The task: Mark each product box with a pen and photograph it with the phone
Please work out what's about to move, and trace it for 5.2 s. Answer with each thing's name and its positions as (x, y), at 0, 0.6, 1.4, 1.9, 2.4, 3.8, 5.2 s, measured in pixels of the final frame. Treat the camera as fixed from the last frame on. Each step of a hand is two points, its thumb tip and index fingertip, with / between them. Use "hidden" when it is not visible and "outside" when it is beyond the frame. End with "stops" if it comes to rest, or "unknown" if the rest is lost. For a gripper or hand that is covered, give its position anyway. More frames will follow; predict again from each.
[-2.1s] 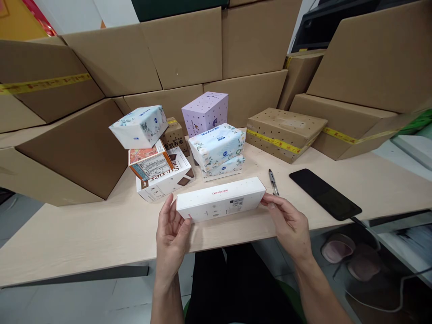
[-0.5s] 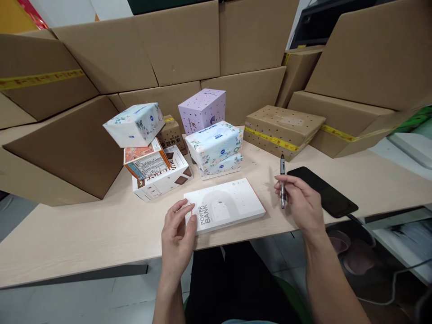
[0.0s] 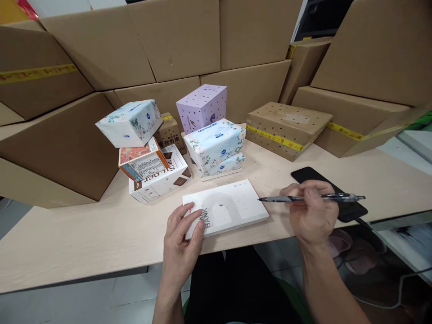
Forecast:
black pen: (312, 198) (300, 186) (281, 186) (290, 190) (261, 193) (260, 206) (260, 206)
black smartphone: (331, 192) (331, 192) (331, 192) (331, 192) (331, 192) (242, 269) (278, 264)
left hand: (201, 223)/(203, 213) (205, 225)/(207, 213) (212, 229)/(210, 212) (212, 226)/(209, 210) (211, 224)/(207, 208) (222, 260)/(256, 244) (253, 256)/(286, 236)
right hand: (300, 186)/(298, 187) (273, 180)/(264, 182) (254, 184)/(254, 190) (270, 181)/(264, 174) (272, 190)/(262, 175) (240, 286)/(273, 260) (280, 283)/(314, 236)

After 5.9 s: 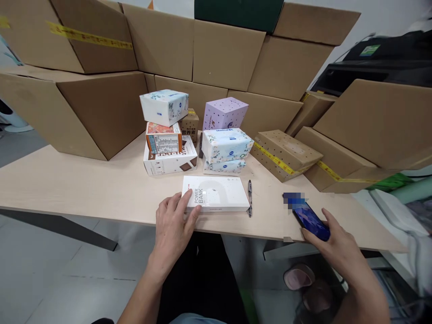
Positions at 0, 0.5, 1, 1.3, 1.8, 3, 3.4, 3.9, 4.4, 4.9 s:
white power bank box: (215, 193) (214, 193) (310, 133) (300, 144) (305, 146) stops
blue floral tissue pack: (227, 145) (227, 145) (227, 145) (227, 145) (223, 149) (216, 193) (220, 192) (220, 204) (223, 196) (222, 197)
left hand: (196, 208)/(191, 191) (191, 204)/(191, 192) (183, 199)/(183, 187) (191, 199)/(192, 188) (213, 169)/(207, 152) (184, 186)/(191, 182) (184, 188)/(195, 181) (187, 186)/(193, 195) (187, 183)/(199, 187) (191, 189)/(197, 182)
right hand: (303, 225)/(321, 209) (235, 214)/(228, 178) (307, 162)/(340, 144) (295, 148)/(329, 138) (251, 148)/(241, 148) (246, 198)/(241, 190) (250, 203)/(244, 194) (256, 203)/(247, 198) (249, 200)/(247, 186) (243, 205)/(246, 188)

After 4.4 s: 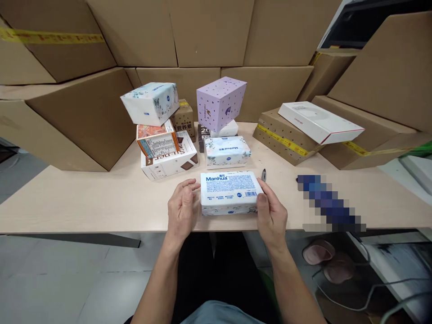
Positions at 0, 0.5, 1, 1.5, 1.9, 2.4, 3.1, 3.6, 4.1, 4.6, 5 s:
black pen: (264, 176) (264, 176) (264, 176) (264, 176) (264, 176) (264, 176) (278, 186) (277, 170) (282, 172) (337, 171) (277, 186)
blue floral tissue pack: (230, 193) (228, 175) (228, 180) (232, 184) (238, 186) (242, 183) (238, 194) (235, 195) (237, 197) (244, 196) (241, 189)
right hand: (259, 195)/(255, 179) (253, 200)/(255, 181) (256, 203)/(255, 183) (252, 197)/(253, 180) (255, 199)/(259, 179) (267, 196)/(264, 183) (278, 184)/(278, 185) (259, 166)/(252, 179) (258, 169)/(251, 185) (296, 168)/(287, 161) (271, 190)/(258, 177)

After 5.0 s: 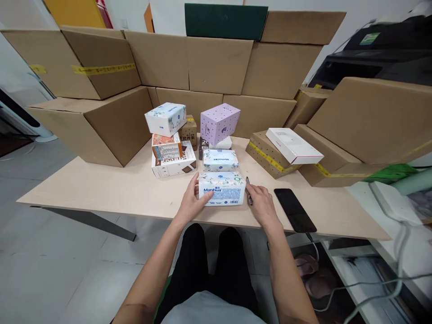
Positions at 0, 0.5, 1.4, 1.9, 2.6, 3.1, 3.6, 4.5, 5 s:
black smartphone: (295, 210) (295, 210) (284, 219) (265, 229) (237, 216) (230, 214) (248, 217) (298, 208) (302, 212)
left hand: (211, 192)/(198, 173) (215, 196)/(200, 171) (263, 240)/(267, 233) (259, 239)/(268, 232) (219, 221)/(221, 206) (229, 222)/(216, 202) (230, 221)/(231, 204) (207, 204)/(199, 189) (209, 204)/(202, 184)
right hand: (252, 197)/(244, 185) (255, 197)/(247, 184) (279, 228)/(299, 214) (273, 251)/(280, 228) (251, 220)/(248, 203) (245, 215)/(239, 198) (241, 226)/(257, 202) (292, 215)/(308, 201) (243, 201)/(251, 172)

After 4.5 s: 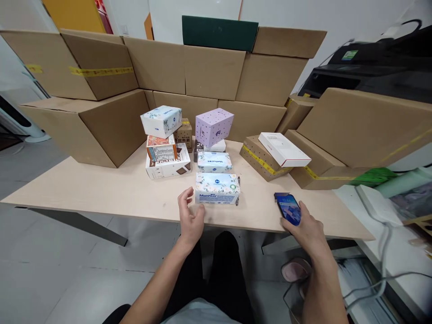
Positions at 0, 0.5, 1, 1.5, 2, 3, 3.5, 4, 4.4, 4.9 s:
blue floral tissue pack: (217, 188) (217, 188) (253, 164) (300, 138) stops
blue floral tissue pack: (214, 162) (214, 162) (214, 162) (214, 162) (211, 170) (205, 183) (210, 185) (212, 187) (213, 198) (214, 198)
left hand: (200, 204)/(192, 189) (202, 205)/(196, 185) (197, 202)/(190, 188) (200, 198)/(195, 183) (195, 177)/(196, 174) (181, 188)/(184, 183) (179, 190)/(188, 184) (191, 194)/(190, 186) (187, 194)/(191, 184) (195, 201)/(198, 195)
right hand: (283, 216)/(299, 203) (235, 202)/(243, 174) (262, 178)/(282, 155) (296, 143)/(323, 134) (229, 169)/(226, 169) (230, 181)/(227, 179) (238, 181)/(231, 185) (239, 180)/(235, 185) (244, 179)/(237, 191) (234, 183)/(237, 181)

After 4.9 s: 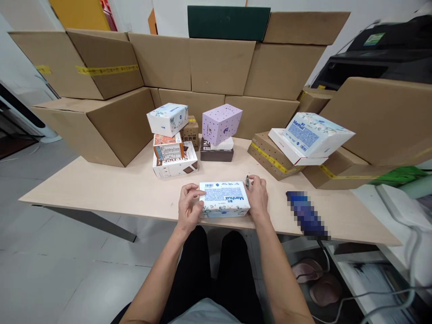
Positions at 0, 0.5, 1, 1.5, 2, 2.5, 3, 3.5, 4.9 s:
black pen: (248, 183) (252, 178) (258, 180) (240, 183) (238, 183) (238, 184) (265, 192) (258, 196) (258, 196)
black smartphone: (307, 214) (307, 214) (307, 214) (307, 214) (307, 214) (307, 214) (307, 214) (310, 218) (259, 245)
left hand: (203, 201)/(206, 195) (217, 210)/(218, 202) (219, 210)/(222, 200) (220, 211)/(223, 202) unknown
right hand: (243, 182)/(246, 180) (252, 179)/(248, 175) (257, 169)/(254, 170) (228, 179)/(230, 185) (225, 182)/(228, 189) (225, 183)/(227, 189) (263, 187)/(257, 179) (278, 201)/(290, 190) (259, 258)/(273, 231)

